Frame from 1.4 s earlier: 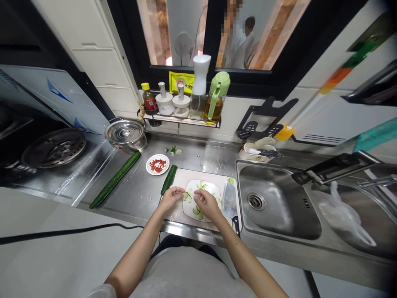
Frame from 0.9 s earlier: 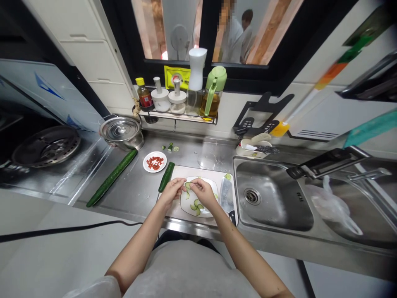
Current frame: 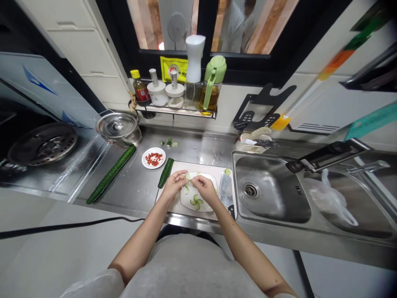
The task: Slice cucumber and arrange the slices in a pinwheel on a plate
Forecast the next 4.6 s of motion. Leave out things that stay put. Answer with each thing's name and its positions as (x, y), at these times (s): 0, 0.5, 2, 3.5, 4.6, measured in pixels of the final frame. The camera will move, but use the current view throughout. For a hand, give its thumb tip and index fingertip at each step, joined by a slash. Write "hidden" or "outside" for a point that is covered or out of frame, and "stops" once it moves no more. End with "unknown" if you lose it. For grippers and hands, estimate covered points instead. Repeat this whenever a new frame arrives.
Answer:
thin cucumber slice: (189, 176) (188, 178) (186, 187) stops
left hand: (189, 180)/(187, 172) (189, 181)/(185, 176) (182, 188)/(184, 187) (169, 181)/(168, 180) (153, 161)/(155, 160)
right hand: (192, 179)/(192, 183) (192, 179)/(192, 184) (189, 185)/(190, 187) (245, 189)/(244, 189) (240, 201)/(240, 202)

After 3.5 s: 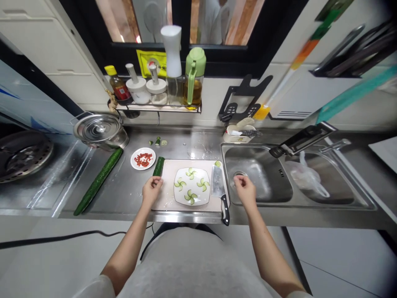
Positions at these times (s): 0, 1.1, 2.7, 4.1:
small red chili piece: hidden hidden (144, 159) (189, 170)
left hand: (162, 180)/(160, 178) (142, 161)/(144, 160) (147, 156)/(146, 161) (190, 172)/(190, 174)
right hand: (235, 178)/(234, 178) (231, 189)/(231, 190) (224, 187)/(224, 189) (210, 181)/(209, 182)

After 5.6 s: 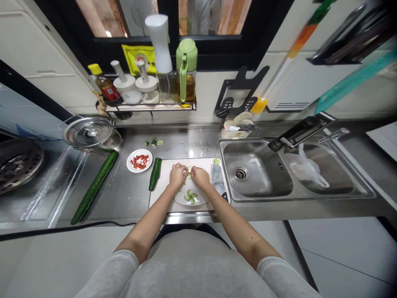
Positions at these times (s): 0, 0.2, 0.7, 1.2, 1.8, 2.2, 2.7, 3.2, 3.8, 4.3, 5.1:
small red chili piece: hidden hidden hidden hidden hidden (137, 158) (140, 160) (158, 163) (196, 196) (196, 182) (201, 183)
left hand: (187, 171)/(188, 171) (186, 171)/(187, 171) (162, 172)/(162, 172) (134, 163)/(135, 161) (137, 160)/(136, 161) (137, 155)/(138, 157) (141, 160)/(140, 158) (161, 163)/(159, 162) (198, 197)/(196, 194) (195, 184)/(196, 182) (199, 181)/(199, 181)
right hand: (192, 172)/(192, 172) (194, 172)/(193, 172) (208, 175)/(206, 177) (207, 178)/(206, 180) (208, 182)/(207, 184) (208, 182)/(207, 184) (207, 181)/(205, 184) (204, 182)/(203, 183) (199, 200)/(197, 200) (207, 182)/(206, 185) (204, 183)/(204, 184)

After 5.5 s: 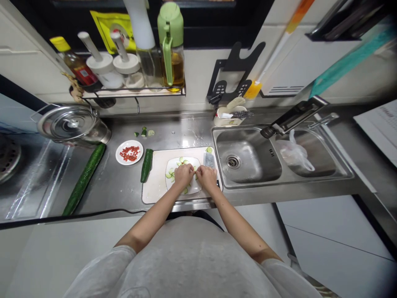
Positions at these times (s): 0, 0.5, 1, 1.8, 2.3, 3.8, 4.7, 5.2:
left hand: (193, 171)/(192, 171) (191, 171)/(192, 171) (183, 172)/(182, 171) (131, 161)/(132, 161) (131, 156)/(135, 154) (130, 154)/(128, 155) (127, 152)/(124, 151) (125, 152)/(124, 153)

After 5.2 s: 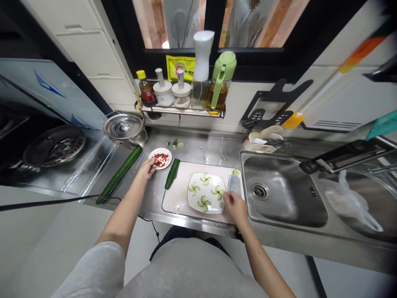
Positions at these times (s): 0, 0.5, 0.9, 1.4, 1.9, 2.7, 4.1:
small red chili piece: (154, 160) (178, 169) (202, 183) (207, 192) (203, 201) stops
left hand: (157, 157)/(156, 158) (180, 169)/(179, 168) (204, 185)/(201, 181) (207, 192)/(205, 187) (199, 201)/(200, 199) (201, 201)/(201, 201) (196, 195)/(197, 194)
right hand: (224, 193)/(224, 198) (218, 191)/(217, 195) (208, 190)/(207, 190) (209, 194)/(208, 195) (206, 203)/(206, 206) (207, 203)/(206, 205) (220, 198)/(219, 201)

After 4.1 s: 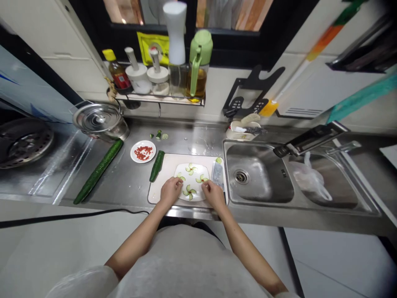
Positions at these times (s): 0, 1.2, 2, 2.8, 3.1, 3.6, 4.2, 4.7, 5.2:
small red chili piece: hidden hidden (148, 150) (187, 192) (187, 193) (186, 192) (183, 185) (179, 178) (179, 177)
left hand: (181, 185)/(182, 183) (143, 151)/(143, 151) (147, 149)/(146, 150) (186, 192)/(185, 193) (185, 192)/(185, 194) (185, 191)/(184, 193) (180, 183)/(180, 183) (173, 177)/(173, 174) (177, 177)/(177, 175)
right hand: (204, 184)/(203, 187) (206, 179)/(207, 182) (204, 179)/(204, 182) (191, 193)/(190, 194) (190, 195)/(189, 196) (189, 193)/(188, 194) (186, 187)/(186, 189) (182, 177)/(182, 179) (181, 176)/(182, 179)

